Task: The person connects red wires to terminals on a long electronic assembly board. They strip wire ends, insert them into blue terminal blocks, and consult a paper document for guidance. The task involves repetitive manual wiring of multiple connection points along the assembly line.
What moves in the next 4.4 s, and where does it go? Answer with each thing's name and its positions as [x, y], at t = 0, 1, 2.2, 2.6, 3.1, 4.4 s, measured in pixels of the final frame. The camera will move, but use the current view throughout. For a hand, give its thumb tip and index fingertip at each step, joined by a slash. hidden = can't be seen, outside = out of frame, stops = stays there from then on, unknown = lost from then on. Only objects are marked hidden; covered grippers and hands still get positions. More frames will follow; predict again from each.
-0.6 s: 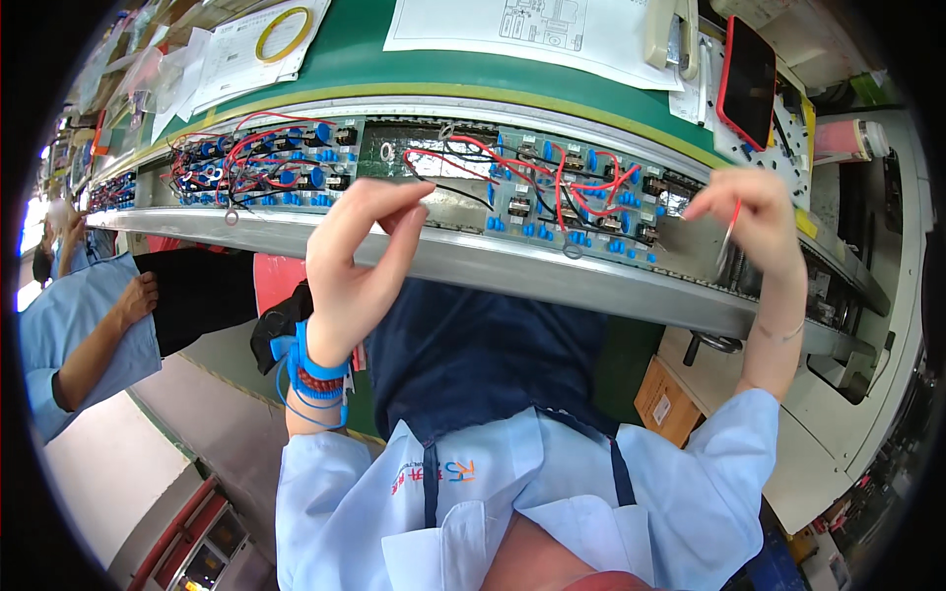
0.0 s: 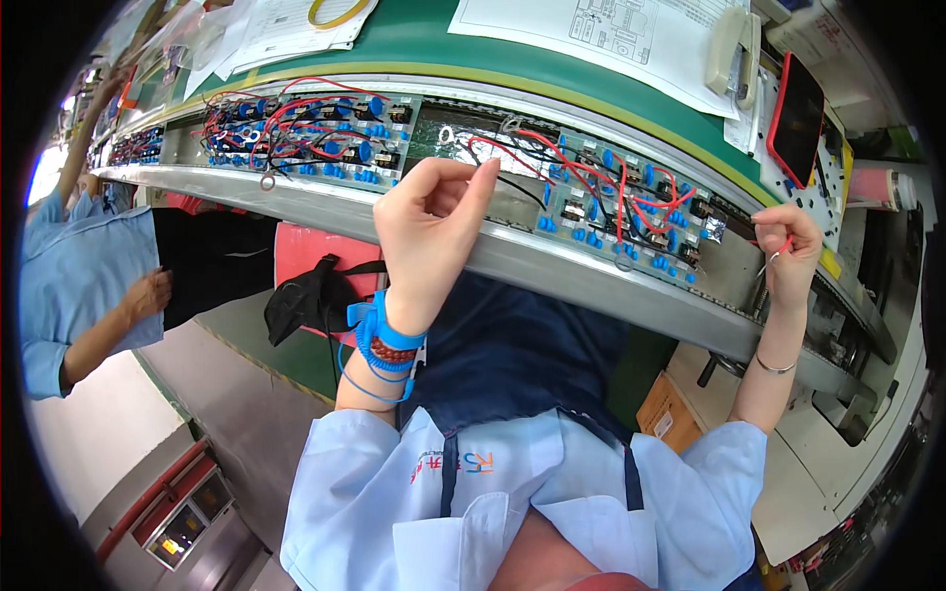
short red wire with ring terminal: [773, 254] [771, 241] [767, 241] [763, 243] [760, 244] [750, 246]
red circuit board lead with ring terminal: [500, 148] [500, 148] [542, 163] [579, 185] [587, 179] [614, 176]
black circuit board lead: [514, 185] [590, 196] stops
left hand: [489, 171]/[478, 175] [583, 211]/[588, 191] [536, 195]/[537, 177] [548, 202]/[559, 181] [555, 195]/[561, 179] [571, 192]/[583, 171]
right hand: [755, 232]/[756, 215] [761, 228]/[755, 225] [758, 228]/[751, 225] [749, 229]/[745, 230] [745, 230]/[742, 231] [737, 237]/[734, 234]

